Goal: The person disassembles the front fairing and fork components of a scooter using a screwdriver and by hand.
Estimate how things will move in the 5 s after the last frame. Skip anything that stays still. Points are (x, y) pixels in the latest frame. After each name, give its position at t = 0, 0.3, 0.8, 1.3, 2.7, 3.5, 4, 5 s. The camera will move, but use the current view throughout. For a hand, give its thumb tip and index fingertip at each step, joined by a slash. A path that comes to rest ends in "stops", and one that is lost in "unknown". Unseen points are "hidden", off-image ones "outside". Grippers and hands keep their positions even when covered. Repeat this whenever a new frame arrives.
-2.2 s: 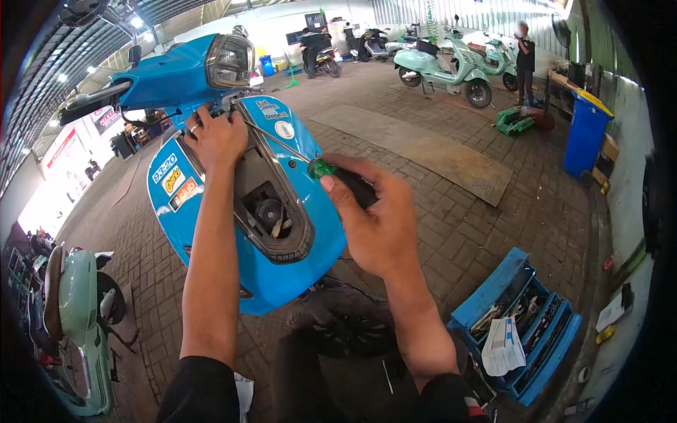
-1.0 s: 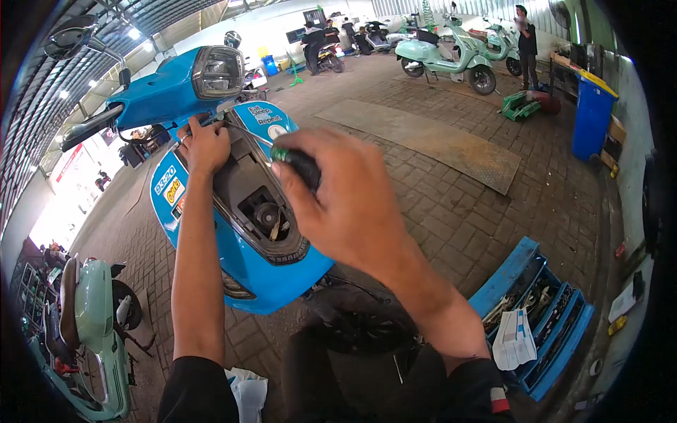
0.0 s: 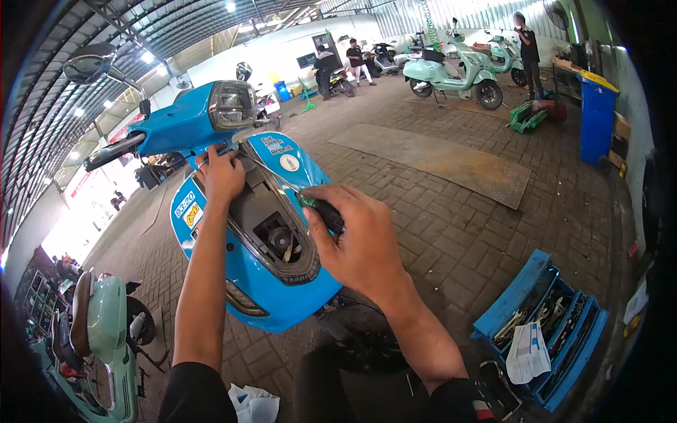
long screwdriver with green and black handle: (300, 199) (312, 194) (303, 199) (336, 182) (349, 168) (347, 168) (332, 167) (317, 171)
left hand: (237, 162)/(236, 155) (226, 158)/(234, 149) (232, 158)/(234, 156) (235, 156)/(234, 154) (225, 161)/(232, 152) (228, 159)/(235, 150) (230, 159)/(238, 152) (220, 150)/(241, 153)
right hand: (314, 211)/(316, 195) (327, 207)/(329, 193) (311, 217)/(318, 200) (351, 198)/(355, 183) (367, 181)/(369, 166) (364, 181)/(366, 165) (351, 180)/(354, 165) (337, 187)/(340, 170)

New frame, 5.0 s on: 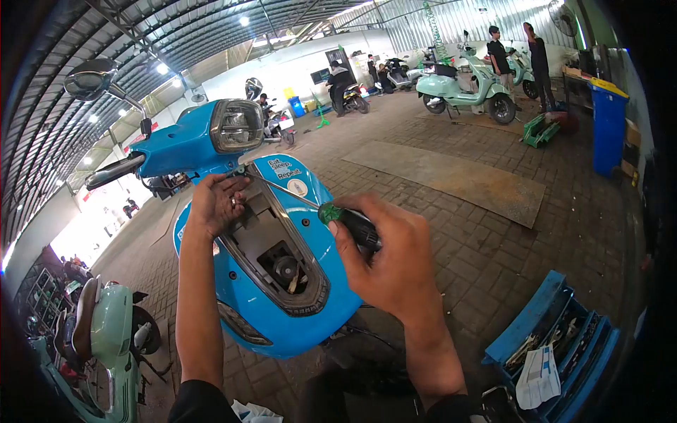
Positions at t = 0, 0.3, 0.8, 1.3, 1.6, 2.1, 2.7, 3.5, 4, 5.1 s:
long screwdriver with green and black handle: (320, 209) (320, 213) (317, 216) (307, 222) (304, 220) (319, 216) (310, 229) (309, 230) (308, 228) (332, 219)
left hand: (223, 173)/(246, 177) (220, 169)/(243, 176) (219, 165)/(242, 175) (225, 166)/(242, 176) (230, 168)/(241, 176) (233, 171)/(241, 177) stops
right hand: (343, 228)/(346, 208) (340, 232)/(345, 211) (334, 234)/(341, 213) (325, 242)/(332, 222) (330, 252)/(323, 228) (344, 242)/(337, 223) (327, 247)/(331, 212) (323, 255)/(335, 211) (326, 251)/(334, 209) (350, 235)/(358, 206)

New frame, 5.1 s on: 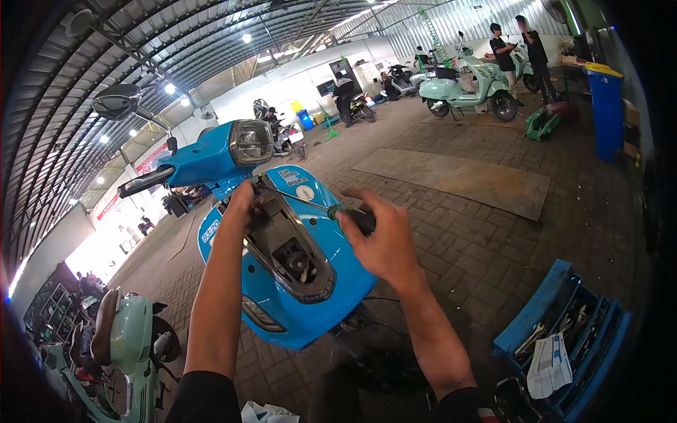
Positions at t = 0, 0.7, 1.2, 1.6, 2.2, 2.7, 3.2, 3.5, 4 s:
long screwdriver with green and black handle: (328, 209) (323, 210) (336, 203) (351, 200) (362, 197) (372, 195) (576, 216) (529, 413) outside
left hand: (252, 183)/(259, 187) (252, 184)/(259, 191) (254, 185)/(262, 184) (255, 188)/(265, 184) (264, 179)/(260, 181) (259, 177)/(253, 174) (250, 186)/(241, 179) (423, 360)/(424, 353) (432, 414)/(429, 411)
right hand: (344, 222)/(348, 198) (339, 216)/(346, 197) (356, 205)/(360, 202) (376, 193)/(379, 196) (388, 186)/(390, 190) (400, 181)/(401, 186) (564, 230)/(574, 220) (478, 393)/(486, 369) (465, 417)/(474, 407)

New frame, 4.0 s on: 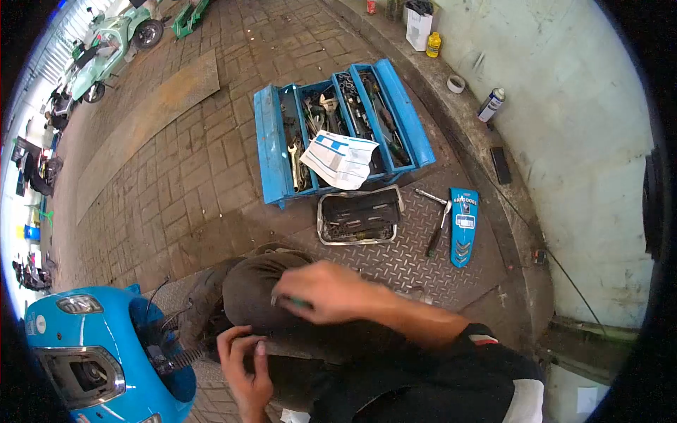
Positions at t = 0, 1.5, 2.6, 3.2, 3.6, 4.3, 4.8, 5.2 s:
long screwdriver with green and black handle: (312, 307) hidden (262, 367) (228, 381) (238, 377) stops
left hand: (260, 345)/(258, 342) outside unknown
right hand: (289, 308)/(282, 293) (356, 244)/(361, 234) (284, 373)/(268, 355) (243, 386)/(238, 378) (248, 376)/(247, 372) (249, 370)/(246, 372) (248, 368)/(245, 371) (246, 376)/(242, 377)

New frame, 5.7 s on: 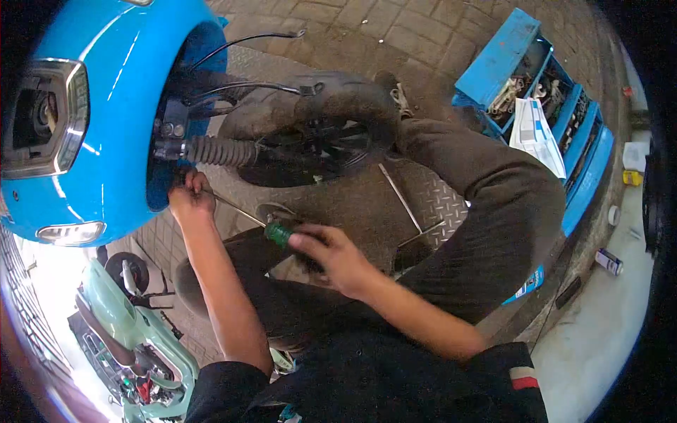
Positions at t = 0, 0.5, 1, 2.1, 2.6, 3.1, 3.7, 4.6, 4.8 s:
long screwdriver with green and black handle: (259, 222) (262, 212) (264, 207) (249, 214) (264, 207) (252, 205) (253, 191) stops
left hand: (178, 167)/(177, 166) (173, 165)/(175, 159) (165, 157)/(170, 148) (193, 174)/(208, 182) (200, 176)/(215, 180) (199, 175)/(214, 172) (186, 165)/(205, 158) stops
right hand: (287, 249)/(286, 231) (300, 228)/(305, 207) (307, 219)/(311, 204) (299, 255)/(278, 236) (258, 209)/(272, 211) (253, 219)/(270, 200) (409, 189)/(396, 174) (394, 187)/(385, 173) (396, 182)/(382, 171)

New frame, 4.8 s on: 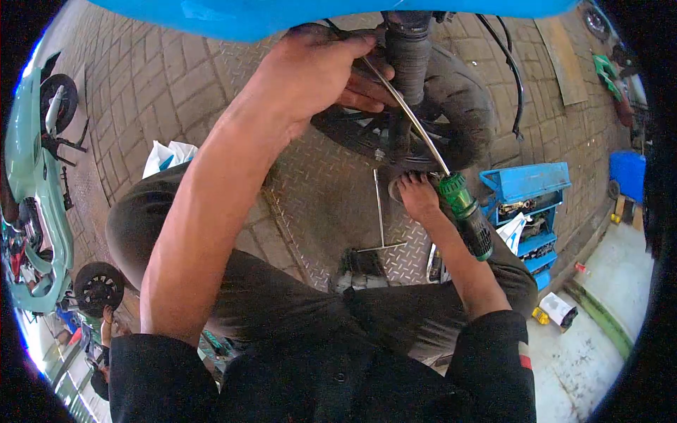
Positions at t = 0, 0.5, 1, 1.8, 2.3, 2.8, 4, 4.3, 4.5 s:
long screwdriver with green and black handle: (434, 150) (430, 157) (433, 163) (382, 163) (366, 165) (367, 156) (343, 137) (335, 139) (336, 137)
left hand: (380, 39)/(381, 48) (369, 39)/(375, 51) (370, 34)/(376, 50) (338, 42)/(356, 54) (328, 46)/(329, 50) (319, 41)/(335, 46) (304, 55)/(296, 45) (303, 60)/(282, 40) (300, 61)/(272, 38)
right hand: (406, 197)/(400, 179) (405, 194)/(404, 185) (428, 138)/(386, 178) (387, 153)/(379, 164) (370, 166)/(374, 154) (370, 142)/(371, 148) (349, 131)/(343, 129) (336, 131)/(329, 133) (335, 133)/(326, 136)

